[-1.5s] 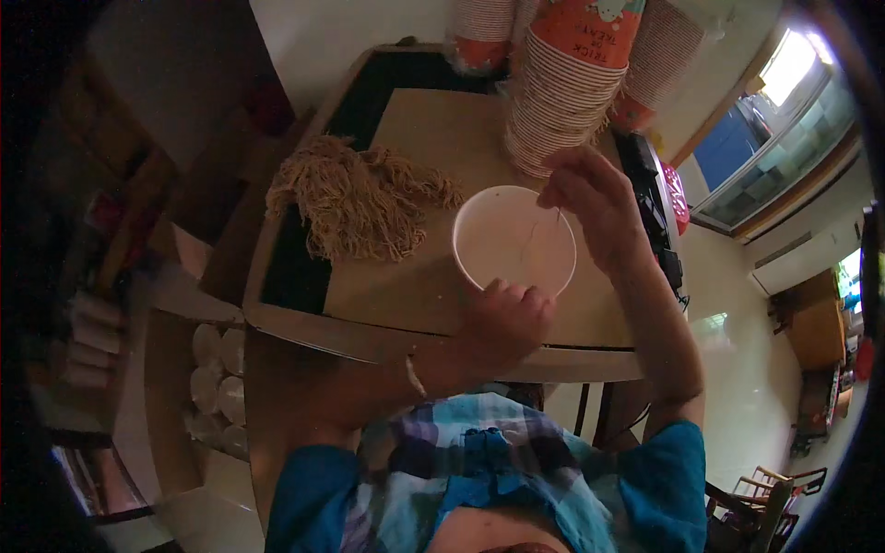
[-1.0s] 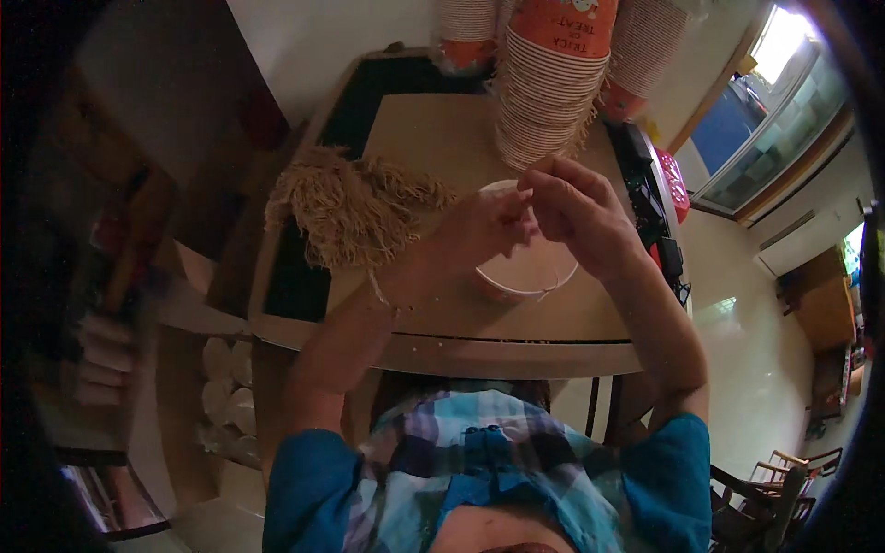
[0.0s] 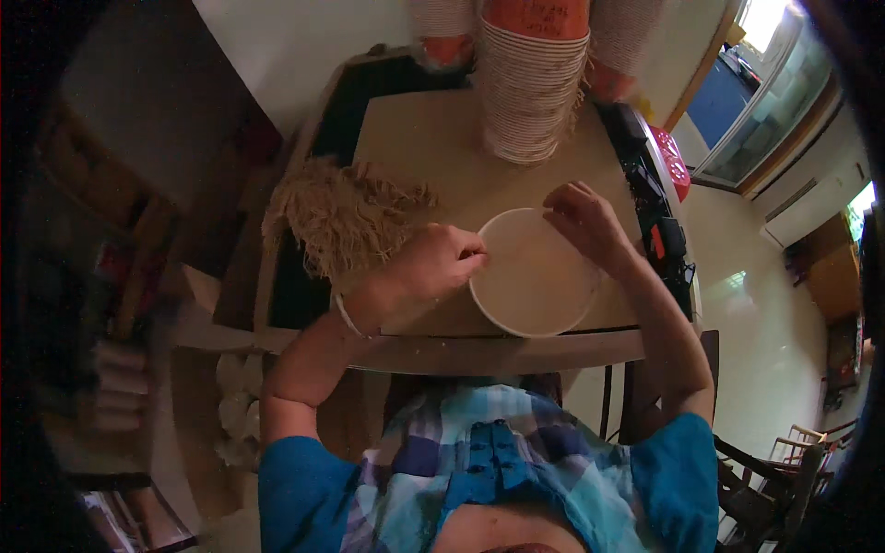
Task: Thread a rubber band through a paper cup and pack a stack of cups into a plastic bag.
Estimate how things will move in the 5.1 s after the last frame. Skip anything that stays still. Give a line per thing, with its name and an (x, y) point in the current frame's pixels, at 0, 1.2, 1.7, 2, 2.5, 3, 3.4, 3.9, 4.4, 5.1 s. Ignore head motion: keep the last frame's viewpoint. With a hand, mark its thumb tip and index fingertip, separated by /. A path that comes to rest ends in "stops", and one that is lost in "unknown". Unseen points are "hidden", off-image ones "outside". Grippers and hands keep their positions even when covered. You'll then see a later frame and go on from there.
piece of brown twine: (532, 270) (493, 244) (490, 243) (492, 244) (491, 244) (490, 246) (489, 251) (484, 268) (480, 269) (476, 261)
left hand: (485, 258)/(484, 252) (480, 242)/(483, 245) (487, 245)/(485, 244) (485, 245)/(485, 244) (475, 245)/(479, 241) (480, 247)/(485, 241) (475, 250)/(483, 243) (454, 256)/(463, 249) (456, 265)/(467, 254) (452, 264)/(464, 253)
right hand: (554, 220)/(554, 206) (511, 256)/(509, 240) (492, 254)/(496, 253) (497, 251)/(502, 254) (505, 251)/(500, 258) (497, 248)/(491, 253) (494, 252)/(493, 264) (488, 271)/(489, 277) (485, 270)/(487, 277) (481, 264)/(484, 271)

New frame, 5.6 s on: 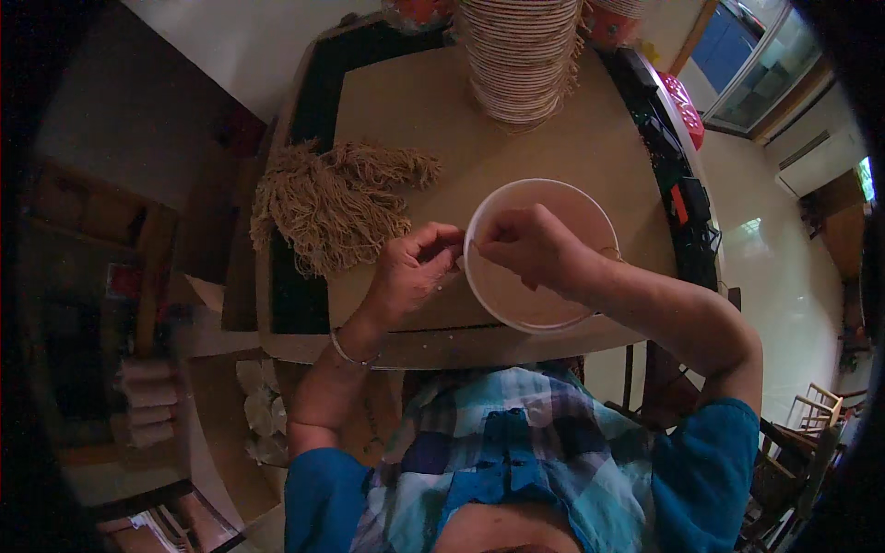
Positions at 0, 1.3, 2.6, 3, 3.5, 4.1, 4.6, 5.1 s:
left hand: (453, 253)/(464, 235) (461, 248)/(459, 241) (447, 243)/(449, 241) (430, 225)/(440, 211) (469, 247)/(464, 250) (458, 242)/(459, 219) (478, 257)/(465, 246) (470, 255)/(463, 258)

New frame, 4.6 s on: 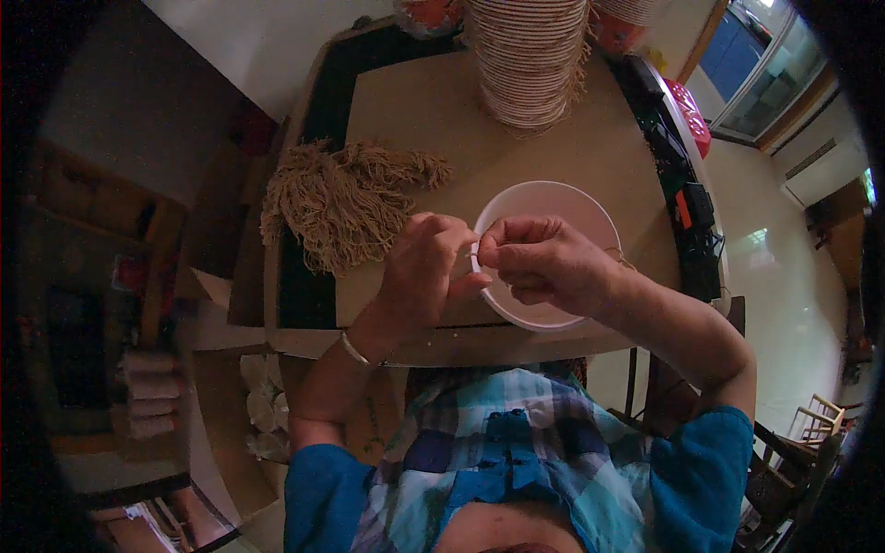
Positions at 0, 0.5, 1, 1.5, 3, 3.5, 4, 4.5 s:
piece of brown twine: (480, 247) (478, 250) (478, 249) (480, 250) (481, 250) (483, 250) (484, 252) (592, 256)
left hand: (482, 255)/(470, 243) (475, 253)/(467, 256) (471, 251)/(461, 259) (476, 246)/(462, 262) (476, 240)/(469, 260) (471, 235)/(464, 268) (472, 240)/(469, 263) (474, 250)/(469, 255)
right hand: (491, 251)/(484, 255) (489, 251)/(481, 258) (488, 253)/(481, 269) (488, 258)/(484, 263) (490, 254)/(487, 260) (494, 257)/(496, 257) (498, 258)/(492, 271) (491, 255)/(486, 272)

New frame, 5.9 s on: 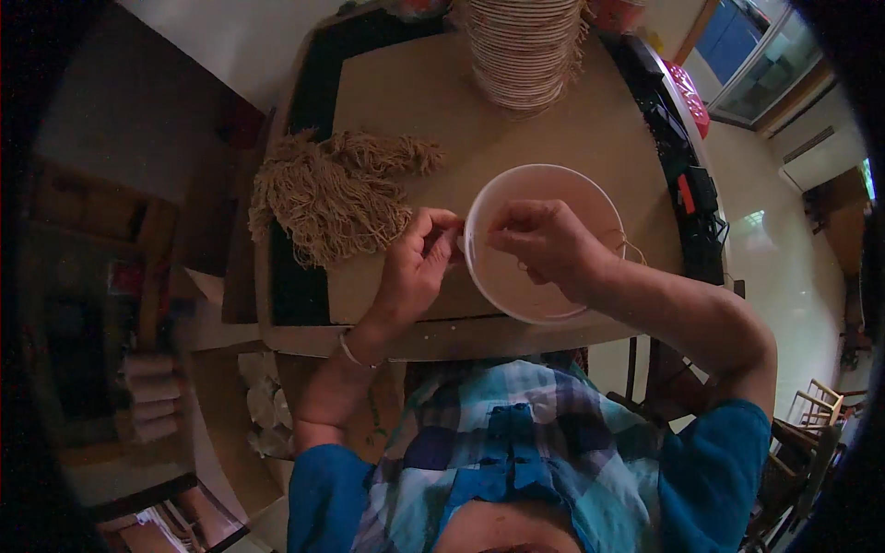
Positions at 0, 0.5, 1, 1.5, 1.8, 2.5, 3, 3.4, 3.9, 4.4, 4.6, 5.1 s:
piece of brown twine: (606, 234) (603, 235) (605, 235) (606, 234) (605, 234) (606, 235) (607, 234) (608, 234) (477, 242) stops
left hand: (454, 232)/(459, 226) (455, 238)/(459, 230) (454, 243)/(458, 230) (458, 242)/(460, 232) (457, 243)/(458, 236) (458, 251)/(458, 236) (459, 248)/(460, 228) (460, 250)/(462, 234) (463, 250)/(462, 227) (473, 252)/(470, 241) stops

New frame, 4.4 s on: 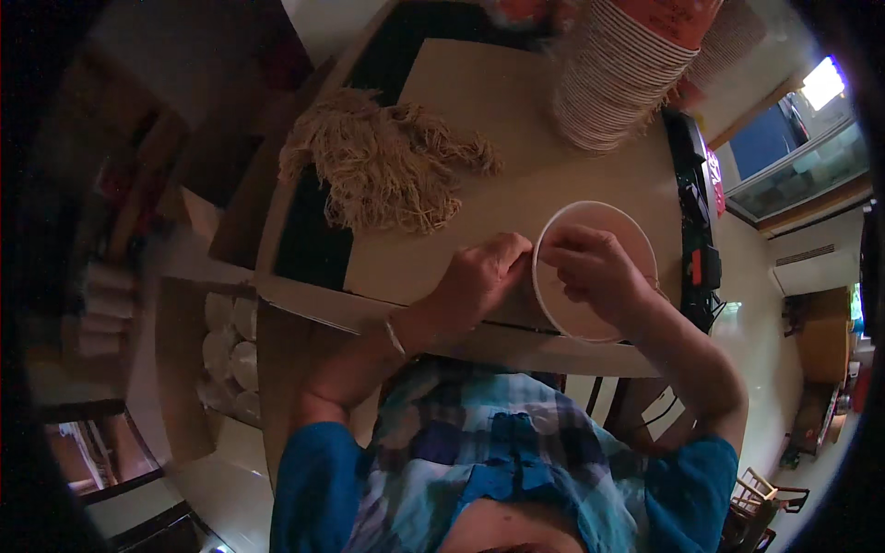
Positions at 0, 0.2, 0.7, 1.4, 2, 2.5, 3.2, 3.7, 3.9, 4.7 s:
paper cup with white interior: (595, 271) (595, 271) (597, 272) (595, 271) (588, 273) (588, 273) (602, 273) (609, 251) (607, 252) (597, 253)
piece of brown twine: (539, 254) (539, 254) (537, 254) (524, 252) (535, 255) (541, 256) (577, 243) (558, 241) (570, 246) (639, 245)
left hand: (524, 262)/(525, 251) (522, 264)/(524, 251) (521, 265)/(528, 250) (496, 248)/(498, 242) (496, 222)/(502, 221) (514, 221)/(521, 215) (571, 231)/(578, 231) (554, 254)/(571, 233) (553, 278)/(572, 254) (553, 310)/(567, 308)
right hand: (547, 253)/(544, 255) (548, 252)/(546, 254) (547, 254)/(547, 255) (547, 263)/(541, 263) (556, 272)/(553, 274) (547, 271)/(545, 252) (557, 275)/(556, 236) (558, 243)/(558, 252) (566, 246)/(563, 269) (561, 251)/(560, 264)

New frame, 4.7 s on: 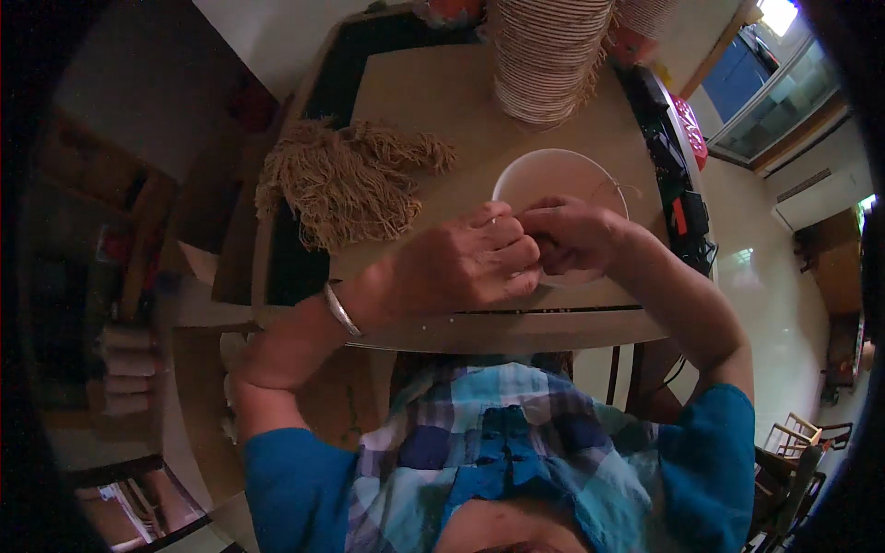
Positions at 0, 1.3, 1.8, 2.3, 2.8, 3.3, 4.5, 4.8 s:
piece of brown twine: (588, 196) (574, 202) (577, 210) stops
left hand: (511, 276)/(523, 272) (465, 253)/(468, 250) (497, 249)/(482, 243) (486, 254)/(478, 250) (475, 244)/(475, 267) (482, 251)/(482, 262) (477, 250)/(478, 240) (476, 252)/(478, 241)
right hand: (515, 221)/(518, 233) (501, 232)/(500, 251) (497, 240)/(501, 252) (498, 233)/(497, 250) (497, 232)/(494, 247) (498, 234)/(498, 252) (497, 246)/(494, 249) (498, 248)/(492, 247)

